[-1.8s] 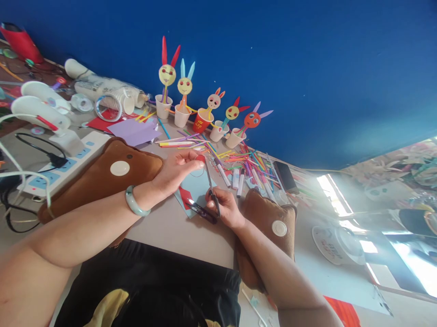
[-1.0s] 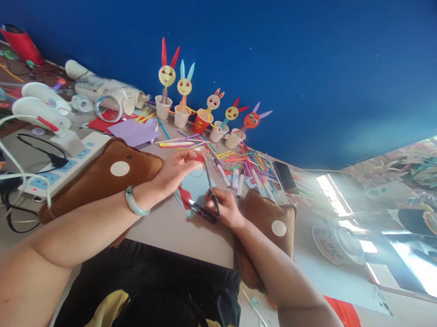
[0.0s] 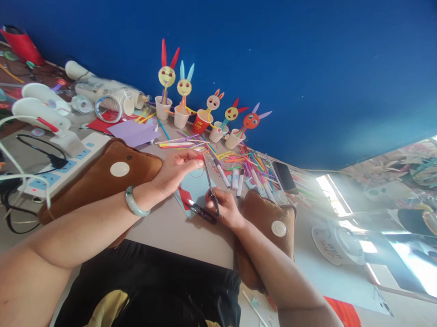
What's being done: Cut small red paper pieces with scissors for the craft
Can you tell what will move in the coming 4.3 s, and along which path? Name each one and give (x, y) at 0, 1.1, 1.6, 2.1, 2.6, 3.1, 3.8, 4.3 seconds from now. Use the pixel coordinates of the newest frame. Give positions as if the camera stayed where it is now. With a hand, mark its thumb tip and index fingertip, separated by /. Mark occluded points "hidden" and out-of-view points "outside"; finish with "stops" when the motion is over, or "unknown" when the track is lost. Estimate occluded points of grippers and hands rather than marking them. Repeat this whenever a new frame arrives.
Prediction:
left hand: (203, 161)/(199, 165) (202, 163)/(194, 169) (202, 162)/(193, 168) (203, 161)/(199, 165) (204, 163)/(198, 168) (203, 162)/(197, 166) (199, 151)/(200, 164) (205, 161)/(201, 164)

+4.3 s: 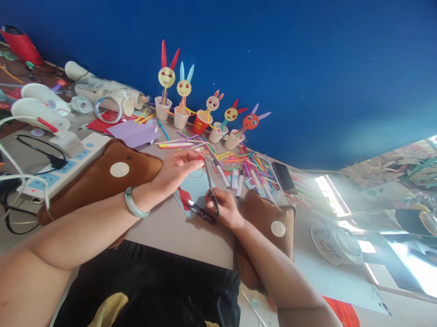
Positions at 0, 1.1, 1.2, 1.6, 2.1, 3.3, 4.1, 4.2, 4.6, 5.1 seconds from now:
small red paper piece: (201, 159) (203, 159) (203, 159) (201, 162) (202, 165) (207, 167) stops
left hand: (205, 161)/(201, 164) (205, 160)/(201, 164) (205, 159)/(201, 163) (202, 164)/(199, 169) (203, 169)/(197, 173) (209, 167)/(207, 171) (209, 167)/(206, 173) stops

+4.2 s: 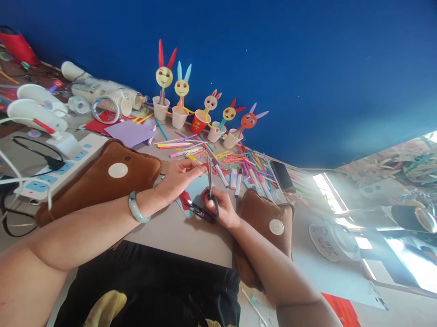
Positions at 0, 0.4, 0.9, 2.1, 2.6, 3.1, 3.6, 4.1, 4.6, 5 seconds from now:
black-handled scissors: (210, 185) (209, 186) (210, 186) (210, 186) (226, 175) (223, 175) (224, 174) (219, 178) (212, 184) (211, 185)
small red paper piece: (205, 167) (205, 167) (205, 168) (205, 168) (207, 175) (210, 186) (210, 185) (208, 175) (207, 170) (207, 170)
left hand: (208, 167)/(205, 173) (208, 167)/(204, 175) (209, 167)/(204, 175) (208, 167)/(204, 174) (207, 175)/(206, 181) (210, 184)/(207, 192) (213, 187)/(209, 188) (210, 175)/(207, 177) (207, 169)/(205, 172) (206, 169)/(204, 172)
right hand: (207, 201)/(208, 205) (206, 199)/(207, 205) (205, 199)/(207, 205) (206, 198)/(207, 205) (213, 186)/(212, 193) (211, 187)/(212, 189) (211, 186)/(212, 189) (210, 192)/(211, 196) (207, 201)/(208, 203) (206, 202)/(207, 204)

